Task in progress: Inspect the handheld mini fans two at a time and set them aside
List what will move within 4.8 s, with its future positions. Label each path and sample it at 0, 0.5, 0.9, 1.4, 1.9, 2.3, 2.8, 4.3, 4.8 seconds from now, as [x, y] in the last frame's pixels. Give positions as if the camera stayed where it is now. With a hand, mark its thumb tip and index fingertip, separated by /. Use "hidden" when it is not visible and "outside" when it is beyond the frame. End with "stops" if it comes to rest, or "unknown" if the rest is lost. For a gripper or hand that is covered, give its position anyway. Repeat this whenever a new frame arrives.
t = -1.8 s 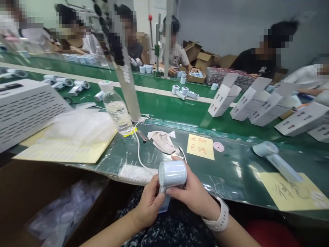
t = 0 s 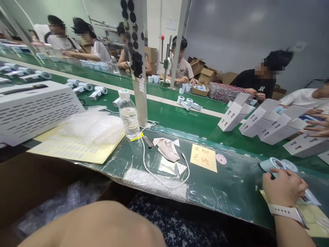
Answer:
translucent plastic bag: [93, 125] [93, 125] [93, 125] [95, 120] [79, 105] [84, 117] [89, 118] [116, 117] [116, 117]
white charging cable: [167, 185] [167, 185] [168, 189] [170, 187] [172, 186] [172, 187] [172, 187] [188, 151] [189, 156]
right hand: [267, 170]/[266, 168] [184, 154]/[186, 158] [184, 151]/[186, 156] [185, 150]/[185, 155] [184, 150]/[184, 154] [184, 151]/[184, 154] [184, 150]/[184, 154] [186, 150]/[188, 152] [189, 144]/[190, 146]

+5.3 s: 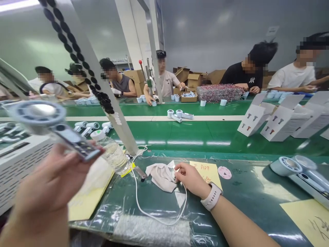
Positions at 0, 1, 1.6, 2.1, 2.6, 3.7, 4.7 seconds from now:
light blue mini fan: [126, 137] [165, 150] [166, 150] [166, 154] [168, 156] [158, 151] [187, 163]
white charging cable: [167, 223] [167, 229] [168, 230] [179, 204] [130, 180] [171, 233] [175, 210]
right hand: [176, 174]/[174, 172] [168, 178]/[173, 185] [171, 169]/[177, 182] [183, 141]/[184, 145] unknown

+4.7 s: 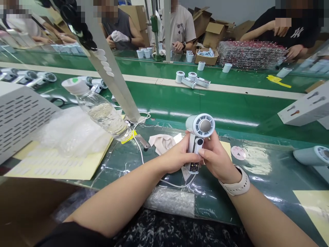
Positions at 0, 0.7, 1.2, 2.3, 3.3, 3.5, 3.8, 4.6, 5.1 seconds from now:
light blue mini fan: [197, 139] [197, 140] [196, 139] [208, 139] [224, 135] [223, 136] [222, 137] [212, 133] hidden
left hand: [205, 160]/[203, 141] [202, 160]/[201, 140] [203, 160]/[201, 139] [208, 156]/[205, 135] [207, 157]/[207, 133] [209, 159]/[204, 136] [209, 159]/[201, 137] [209, 164]/[201, 128] [195, 133]/[188, 123]
right hand: [196, 148]/[198, 123] [195, 149]/[198, 123] [195, 147]/[198, 123] [230, 126]/[217, 128] [240, 125]/[218, 121] [234, 127]/[214, 125] [232, 125]/[214, 125] [218, 129]/[204, 126] outside/[317, 102]

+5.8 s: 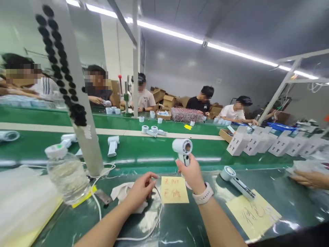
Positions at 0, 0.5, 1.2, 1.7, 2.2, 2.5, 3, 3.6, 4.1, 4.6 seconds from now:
light blue mini fan: [184, 151] [190, 194] [227, 183] stops
light blue mini fan: [113, 145] [113, 145] [113, 145] [113, 145] [113, 145] [113, 145] [126, 147] [133, 149] [148, 163] [137, 174]
light blue mini fan: [101, 151] [101, 151] [101, 151] [101, 151] [101, 151] [101, 151] [101, 151] [120, 147] [131, 166] [132, 178]
white charging cable: [144, 238] [144, 238] [144, 238] outside [151, 242] [155, 232] [173, 199] [172, 212] outside outside
left hand: [158, 190]/[158, 188] [159, 189]/[158, 183] [161, 195]/[160, 188] [152, 188]/[153, 185] [153, 187]/[155, 184] [154, 166]/[154, 168] unknown
right hand: [177, 167]/[181, 166] [184, 204]/[188, 190] [232, 189]/[231, 187] [161, 194]/[161, 194] [157, 191]/[156, 193] [157, 189]/[155, 184] [154, 186]/[152, 181] [154, 185]/[152, 180] [143, 206]/[146, 219] [142, 211]/[148, 224]

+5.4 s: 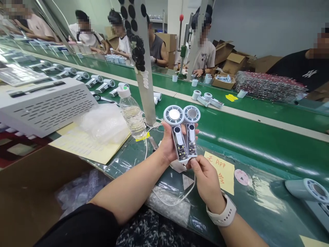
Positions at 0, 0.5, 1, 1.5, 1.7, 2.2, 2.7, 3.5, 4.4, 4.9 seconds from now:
light blue mini fan: [191, 129] [194, 130] [193, 131] [203, 140] [208, 146] [216, 168] [216, 164] [223, 144] [220, 143] [221, 146]
light blue mini fan: [176, 130] [183, 134] [181, 130] [186, 139] [191, 144] [199, 162] [200, 157] hidden [197, 136] [195, 136]
white charging cable: [174, 204] [174, 205] [176, 198] [179, 199] [180, 198] [178, 197] [179, 197] hidden [179, 196] [177, 198]
pale wiping cloth: [178, 167] [178, 167] [178, 165] [206, 146] [221, 148] [233, 152] [234, 144] [144, 145] stops
left hand: [164, 119]/[183, 134] [172, 128]/[190, 139] [173, 121]/[187, 135] [181, 128]/[195, 145] [185, 130]/[198, 151] [196, 147]/[205, 171] [197, 141]/[205, 166] unknown
right hand: [191, 158]/[189, 170] [193, 155]/[191, 168] [187, 158]/[184, 147] [198, 150]/[193, 150] [228, 145]/[222, 144] [229, 157]/[218, 137] [236, 140]/[215, 144] [210, 156]/[211, 144] [214, 152]/[214, 145] [215, 150]/[214, 148]

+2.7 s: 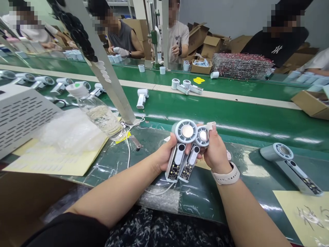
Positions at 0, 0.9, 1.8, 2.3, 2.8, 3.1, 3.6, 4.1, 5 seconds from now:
light blue mini fan: [195, 151] [200, 129] [198, 129] [199, 132] [198, 131] [199, 131] [201, 132] [203, 132] [202, 138]
light blue mini fan: [181, 147] hidden [174, 126] [173, 127] [176, 128] [176, 129] [175, 130] [182, 129] [176, 133]
pale wiping cloth: [211, 128] [120, 148] stops
right hand: [211, 123]/[195, 131] [188, 145]/[189, 132] [192, 140]/[193, 132] [193, 137]/[193, 135] [195, 136]/[194, 136] [195, 136]/[194, 136] [207, 126]/[194, 134] [210, 127]/[200, 128] [206, 131]/[199, 135]

